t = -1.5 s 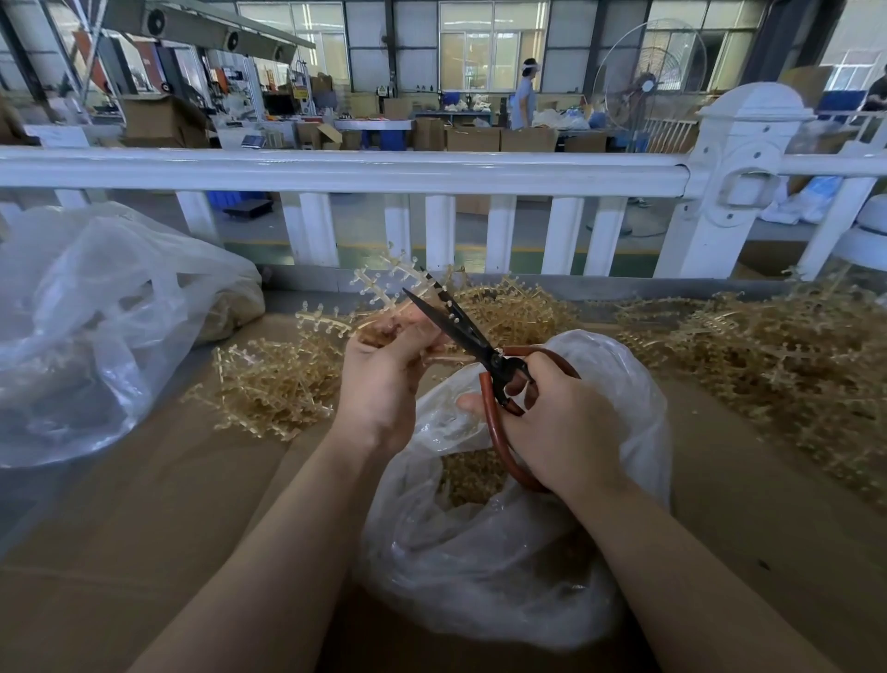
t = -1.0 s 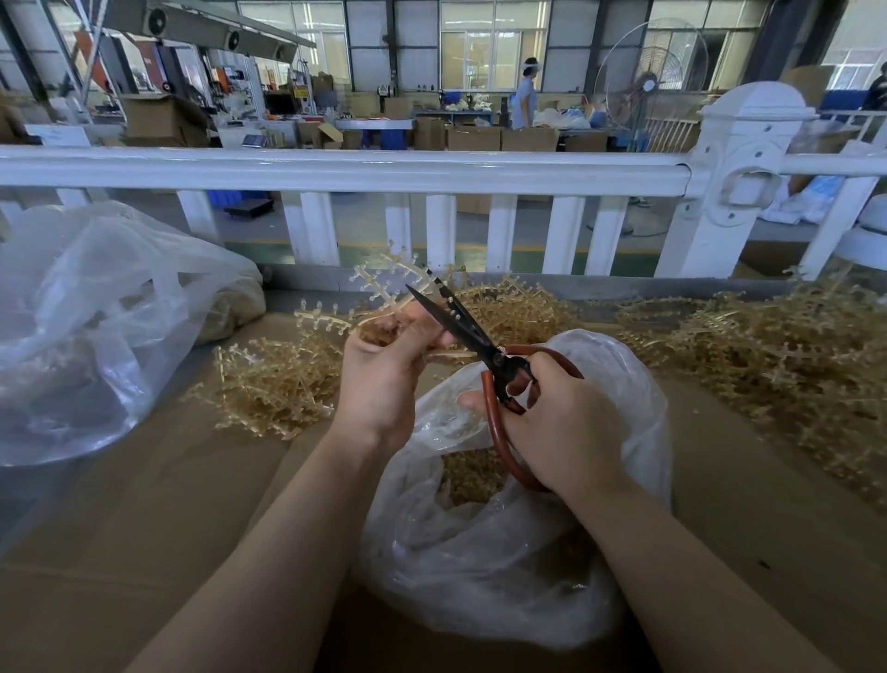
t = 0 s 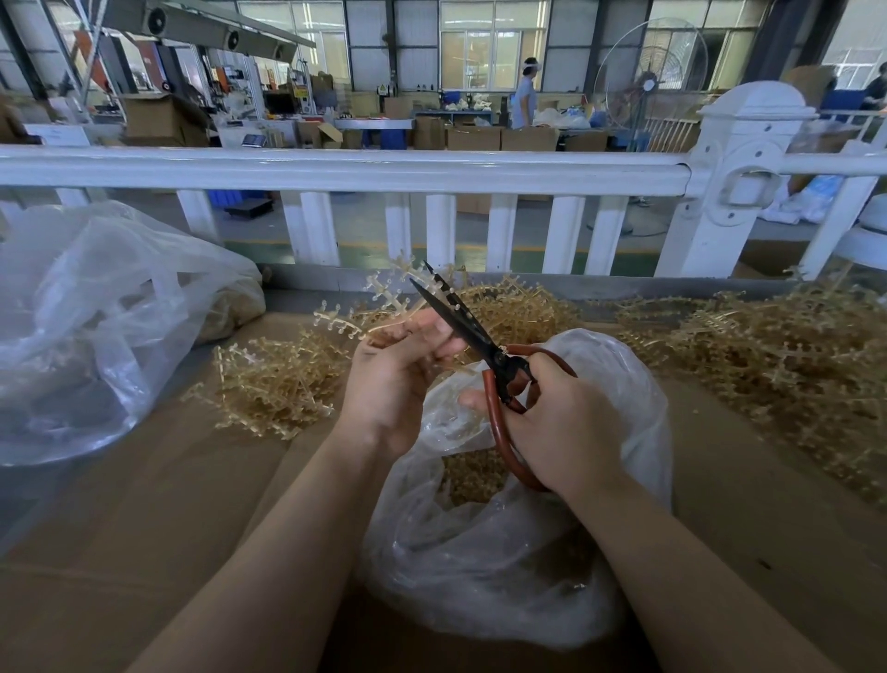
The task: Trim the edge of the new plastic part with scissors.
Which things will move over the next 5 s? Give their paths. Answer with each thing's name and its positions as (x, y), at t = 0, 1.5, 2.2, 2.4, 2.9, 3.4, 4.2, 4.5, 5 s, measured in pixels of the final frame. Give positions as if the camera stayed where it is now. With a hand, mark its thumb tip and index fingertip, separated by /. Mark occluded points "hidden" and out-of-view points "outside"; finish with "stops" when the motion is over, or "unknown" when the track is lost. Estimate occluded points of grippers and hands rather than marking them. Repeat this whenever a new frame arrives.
red-handled scissors: (500, 364) (505, 360) (502, 363) (505, 361) (505, 362) (503, 364) (532, 343) (528, 344) (516, 350)
golden plastic sprig: (399, 314) (408, 321) (405, 321) (407, 321) (408, 320) (410, 322) (452, 350) (476, 357) (458, 360)
left hand: (450, 330)/(455, 320) (466, 334)/(466, 328) (453, 330)/(460, 326) (460, 333)/(467, 327) (459, 332)/(465, 323) (460, 332)/(465, 322) (501, 370)/(503, 364) (469, 339)/(478, 350) (482, 358)/(481, 347)
right hand: (466, 393)/(506, 386) (467, 387)/(521, 391) (469, 386)/(519, 391) (468, 386)/(519, 390) (470, 385)/(521, 388) (470, 388)/(503, 384) (498, 367)/(498, 381) stops

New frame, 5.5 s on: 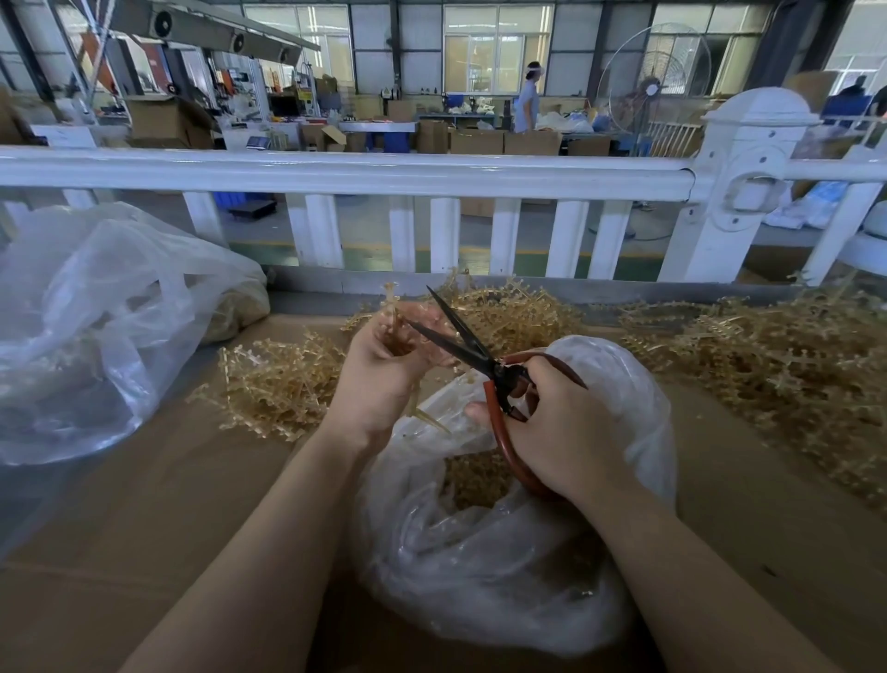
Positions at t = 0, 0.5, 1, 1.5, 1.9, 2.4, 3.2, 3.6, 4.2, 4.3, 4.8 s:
golden plastic sprig: (416, 347) (417, 347) (419, 349) (425, 353) stops
left hand: (451, 353)/(447, 329) (448, 350)/(444, 324) (448, 351)/(445, 344) (440, 353)/(451, 348) (437, 355)/(443, 355) (439, 350)/(445, 346) (453, 346)/(458, 344) (451, 347)/(458, 343) (447, 350)/(458, 346) (447, 350)/(457, 344) (436, 342)/(444, 343)

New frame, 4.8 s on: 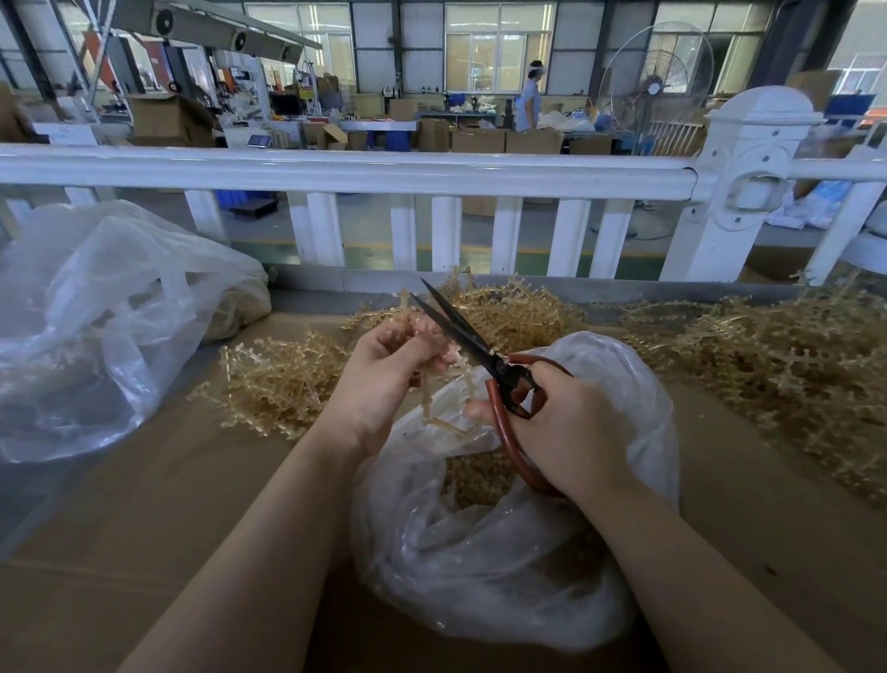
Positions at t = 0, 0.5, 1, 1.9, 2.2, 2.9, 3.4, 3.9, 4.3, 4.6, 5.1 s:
red-handled scissors: (503, 372) (516, 358) (551, 342) (572, 336) (562, 336) (505, 368) (501, 370) (502, 370) (503, 371) (503, 371) (511, 364)
golden plastic sprig: (432, 354) (451, 365) (472, 362) (483, 350) (491, 350) (425, 315) (425, 315) (423, 325) (419, 324) (419, 324) (425, 315)
left hand: (438, 340)/(446, 342) (481, 367)/(483, 357) (455, 337)/(465, 335) (487, 397)/(486, 375) (482, 379)/(486, 358) (453, 343)/(446, 326) (450, 343)/(449, 332) (454, 357)/(448, 348) (451, 350)/(450, 345) (451, 348)/(447, 342) (454, 344)/(458, 328)
right hand: (473, 398)/(498, 386) (484, 387)/(492, 390) (507, 366)/(512, 381) (521, 352)/(524, 373) (521, 351)/(519, 370) (473, 389)/(496, 380) (471, 397)/(511, 395) (472, 400)/(508, 387) (472, 396)/(509, 390) (476, 392)/(509, 389) (484, 387)/(501, 387)

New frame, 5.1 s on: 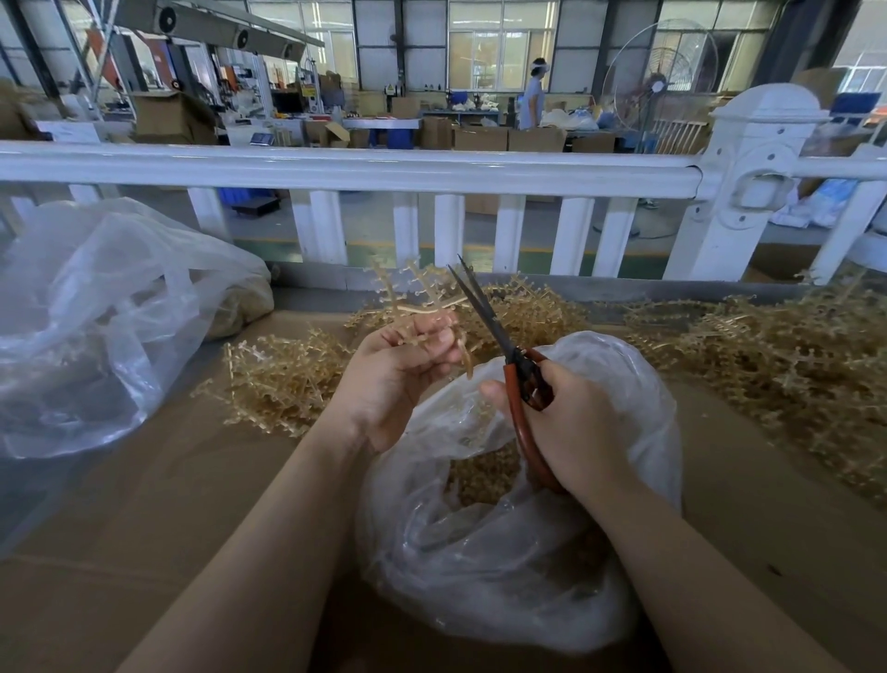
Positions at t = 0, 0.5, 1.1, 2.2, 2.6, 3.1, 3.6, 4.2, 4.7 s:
golden plastic sprig: (428, 312) (430, 315) (431, 321) (419, 323) (419, 323) (418, 322) (420, 322) (439, 333) (447, 338)
left hand: (456, 342)/(461, 325) (470, 337)/(454, 338) (454, 333)/(454, 339) (445, 337)/(440, 339) (447, 339)/(447, 334) stops
right hand: (487, 385)/(503, 385) (481, 387)/(514, 383) (483, 390)/(516, 385) (472, 393)/(531, 398) (476, 387)/(530, 397) (480, 388)/(535, 403) (481, 388)/(537, 404) (486, 387)/(510, 387) (480, 392)/(512, 398)

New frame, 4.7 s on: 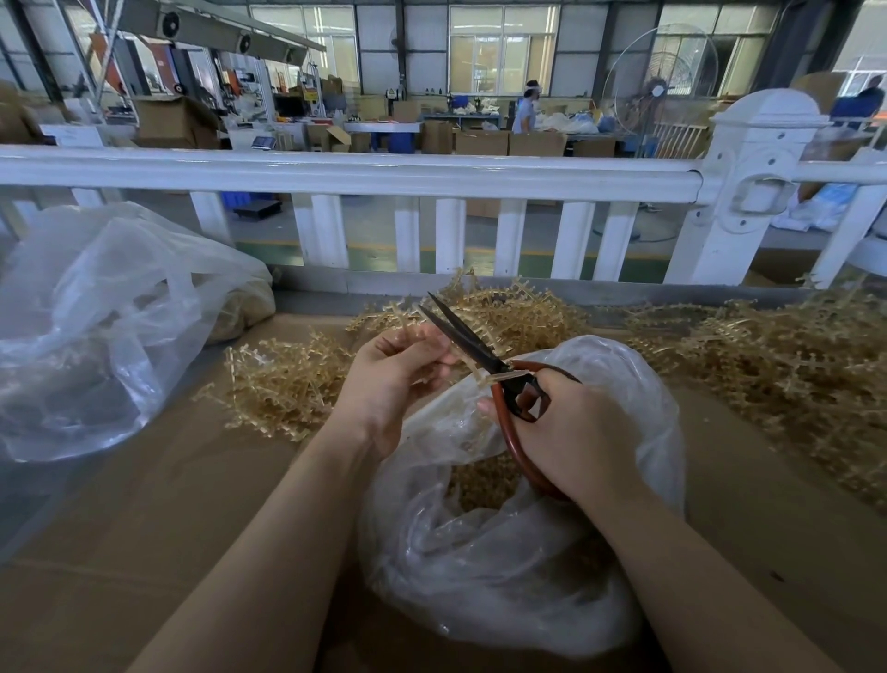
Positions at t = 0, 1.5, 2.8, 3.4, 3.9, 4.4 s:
golden plastic sprig: (448, 343) (462, 359) (458, 358) (462, 363) stops
right hand: (481, 397)/(513, 402) (489, 394)/(532, 403) (495, 392)/(527, 399) (497, 392)/(530, 398) (496, 394)/(520, 389) (496, 385)/(515, 386)

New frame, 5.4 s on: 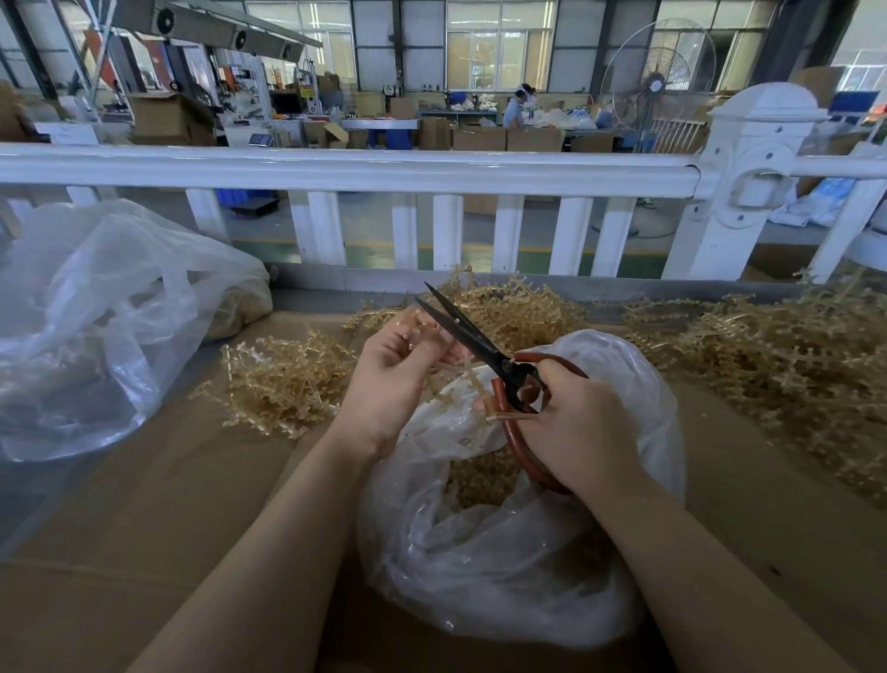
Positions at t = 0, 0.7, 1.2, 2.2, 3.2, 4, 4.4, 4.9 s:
red-handled scissors: (510, 372) (535, 355) (521, 355) (563, 335) (506, 371) (498, 373) stops
golden plastic sprig: (457, 361) (461, 358) (468, 360) (484, 344) (446, 317) (442, 321) stops
left hand: (446, 333)/(461, 337) (429, 329)/(440, 332) (460, 340)/(468, 353) (476, 367)/(477, 365) (451, 341)/(447, 326) (445, 343)/(426, 314) stops
right hand: (495, 385)/(515, 385) (514, 365)/(519, 388) (478, 394)/(491, 388) (517, 360)/(524, 358) (473, 393)/(500, 365) (468, 411)/(499, 379) (469, 409)/(499, 381) (471, 406)/(502, 389)

